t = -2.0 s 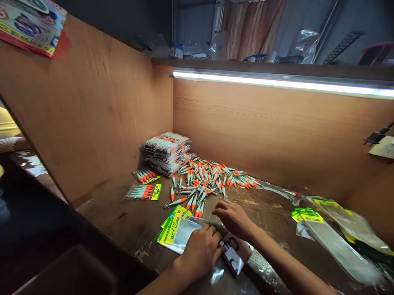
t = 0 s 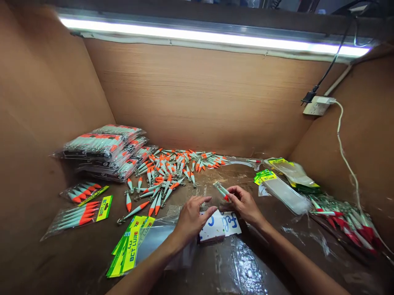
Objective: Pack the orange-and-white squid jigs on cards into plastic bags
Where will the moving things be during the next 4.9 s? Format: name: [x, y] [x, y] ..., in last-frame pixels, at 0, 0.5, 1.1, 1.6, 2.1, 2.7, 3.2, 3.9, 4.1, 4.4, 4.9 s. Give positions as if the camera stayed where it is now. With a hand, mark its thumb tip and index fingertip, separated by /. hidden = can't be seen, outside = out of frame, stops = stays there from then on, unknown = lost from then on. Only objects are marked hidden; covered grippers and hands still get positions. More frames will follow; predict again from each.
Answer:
folded white card with blue lettering: [220, 225] [220, 225] [221, 226] [209, 198] [212, 204] [179, 173] [194, 188] [189, 187] stops
orange-and-white squid jig: [224, 192] [223, 194] [233, 185] [227, 195] hidden hidden [196, 195] [193, 194] [193, 195] stops
orange-and-white squid jig: [222, 193] [210, 199] [202, 184] [202, 184] [202, 184] [200, 184] [214, 173] [209, 180] [209, 180] [211, 174] [210, 175]
left hand: [216, 209]/[213, 200] [213, 202]/[213, 205] [213, 244]/[213, 207] [198, 211]/[198, 186] [202, 218]/[207, 193] [171, 187]/[165, 169] [182, 199]/[183, 180] stops
right hand: [228, 195]/[226, 194] [221, 204]/[217, 199] [233, 196]/[232, 194] [235, 197]/[231, 192] [219, 211]/[218, 210] [205, 188]/[208, 187] [220, 179]/[219, 176] [218, 182]/[216, 182] [218, 181]/[217, 181] [218, 178]/[216, 183] [218, 179]/[214, 185]

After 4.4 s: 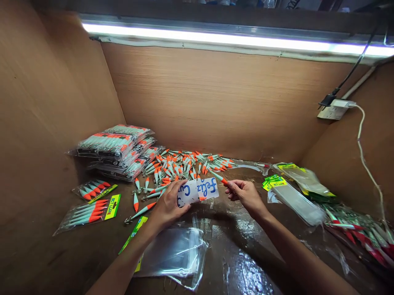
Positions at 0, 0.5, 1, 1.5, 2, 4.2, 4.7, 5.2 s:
folded white card with blue lettering: [198, 191] [198, 192] [200, 196] [201, 197] [202, 204] hidden hidden [195, 182]
orange-and-white squid jig: [201, 198] [202, 200] [204, 204] [204, 206] [205, 213] hidden hidden [199, 189]
orange-and-white squid jig: [220, 178] [219, 178] [218, 183] [220, 181] [219, 181] outside outside outside
left hand: [187, 203]/[187, 182] [188, 204]/[189, 183] [188, 207]/[191, 185] [188, 210]/[192, 187] [188, 214]/[195, 191] unknown
right hand: [228, 182]/[224, 187] [228, 182]/[223, 188] [230, 181]/[227, 181] [231, 181]/[228, 180] [230, 182]/[227, 181] outside outside [287, 234]/[281, 229]

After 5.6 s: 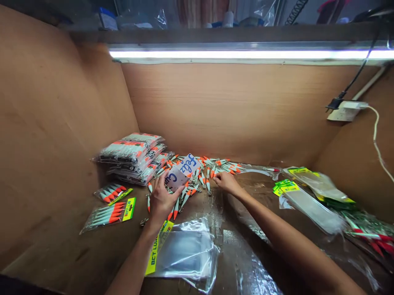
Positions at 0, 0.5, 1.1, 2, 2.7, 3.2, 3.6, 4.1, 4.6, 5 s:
folded white card with blue lettering: [182, 172] [187, 175] [207, 191] [220, 214] [226, 229] [225, 229] [225, 231] [225, 229] [224, 226] [221, 213]
orange-and-white squid jig: [201, 186] [193, 179] [213, 197] [229, 222] [226, 240] [226, 241] [226, 244] [227, 242] [228, 237] [225, 223]
orange-and-white squid jig: hidden [214, 190] [246, 206] [229, 217] [227, 234] [227, 235] [227, 237] [228, 237] [229, 230] [225, 217]
orange-and-white squid jig: hidden hidden hidden hidden hidden hidden [227, 188] [239, 201] [242, 195] [236, 205]
orange-and-white squid jig: hidden hidden hidden hidden hidden hidden [202, 180] [218, 188] [244, 208] [244, 208]
left hand: [181, 185]/[168, 171] [185, 188]/[174, 172] [200, 202]/[196, 182] [212, 227]/[218, 201] [210, 242]/[218, 210] [208, 243]/[217, 210] [208, 244]/[218, 212] [209, 240]/[220, 213] [209, 235]/[218, 209] [208, 226]/[213, 201]
right hand: [215, 179]/[217, 183] [210, 183]/[214, 183] [258, 211]/[260, 210] [232, 216]/[231, 216] [207, 173]/[210, 176] [201, 173]/[209, 174] [233, 188]/[238, 188] [244, 205]/[246, 204] [249, 201]/[244, 204] [247, 206]/[244, 204]

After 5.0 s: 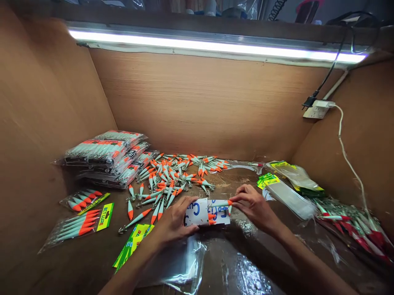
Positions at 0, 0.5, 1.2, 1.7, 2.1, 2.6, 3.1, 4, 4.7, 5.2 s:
folded white card with blue lettering: [207, 212] [206, 208] [203, 203] [205, 207] [205, 207] [213, 221] [215, 226] [215, 220] [218, 214] [219, 211]
orange-and-white squid jig: [211, 222] [210, 217] [208, 210] [210, 215] [210, 215] [220, 233] [219, 238] [220, 230] [223, 223] hidden
orange-and-white squid jig: [211, 216] [210, 212] [207, 205] [209, 210] [210, 210] [220, 228] [219, 232] [219, 224] [221, 218] hidden
orange-and-white squid jig: [222, 203] [211, 206] [207, 200] [210, 205] [210, 205] [220, 222] [220, 226] [219, 219] [221, 212] hidden
orange-and-white squid jig: [230, 210] [230, 210] [244, 181] [236, 189] [228, 196] [220, 216] [219, 223] [218, 216] [224, 208] hidden
orange-and-white squid jig: hidden hidden hidden hidden hidden hidden [197, 182] [226, 205] [220, 202] hidden
left hand: [195, 228]/[199, 201] [193, 221]/[196, 197] [193, 215]/[192, 192] [194, 220]/[195, 195] [194, 221]/[196, 196] [200, 236]/[208, 207] [200, 242]/[207, 210] [203, 237]/[205, 207] [209, 233]/[208, 205] [216, 225]/[210, 216]
right hand: [233, 203]/[230, 201] [240, 201]/[229, 193] [250, 184]/[247, 179] [241, 193]/[240, 191] [237, 204]/[236, 202] [226, 215]/[224, 215] [200, 182]/[201, 179] [235, 206]/[234, 205] [235, 200]/[231, 194] [238, 200]/[234, 193]

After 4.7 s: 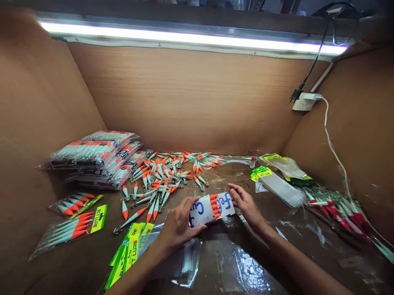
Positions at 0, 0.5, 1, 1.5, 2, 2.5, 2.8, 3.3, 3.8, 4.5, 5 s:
folded white card with blue lettering: [212, 208] [213, 206] [218, 205] [226, 204] [223, 199] [219, 212] [221, 214] [219, 220] [212, 226] stops
clear plastic bag with yellow header: [154, 254] [154, 254] [154, 254] [160, 263] [164, 237] [179, 227] [179, 225] [178, 232] [186, 227] [183, 229] [183, 229]
left hand: [204, 227]/[202, 201] [209, 218]/[205, 210] [213, 219]/[214, 212] [177, 237]/[180, 216] [176, 208]/[173, 215] [193, 212]/[190, 219] [191, 211]/[188, 218] [195, 215]/[195, 211] [209, 243]/[205, 220] [203, 232]/[203, 234] [201, 229]/[201, 232]
right hand: [228, 194]/[224, 188] [231, 194]/[227, 187] [221, 208]/[217, 198] [219, 216]/[231, 187] [224, 217]/[227, 186] [238, 222]/[219, 199] [242, 224]/[220, 202] [241, 227]/[219, 204] [226, 243]/[217, 206] [226, 240]/[214, 214] [225, 236]/[217, 226]

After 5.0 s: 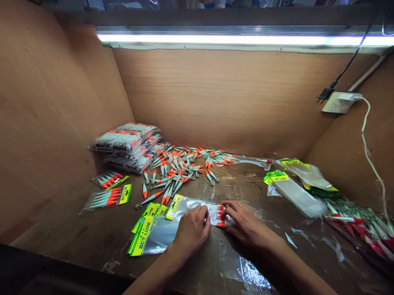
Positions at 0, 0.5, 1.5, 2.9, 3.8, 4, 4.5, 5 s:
folded white card with blue lettering: [220, 216] [222, 215] [222, 218] [227, 216] [199, 162] [197, 163] hidden hidden
clear plastic bag with yellow header: [191, 211] [191, 211] [191, 216] [200, 214] [200, 174] [198, 175] hidden hidden
left hand: [207, 217]/[206, 219] [208, 218]/[208, 220] [212, 221]/[211, 223] [226, 241]/[229, 200] [215, 181]/[210, 164] [211, 182]/[205, 165] unknown
right hand: [229, 227]/[223, 218] [232, 227]/[223, 204] [226, 233]/[218, 203] [227, 231]/[222, 205] [238, 209]/[248, 183] [235, 206]/[242, 182] [233, 206]/[234, 184] [232, 207]/[231, 186]

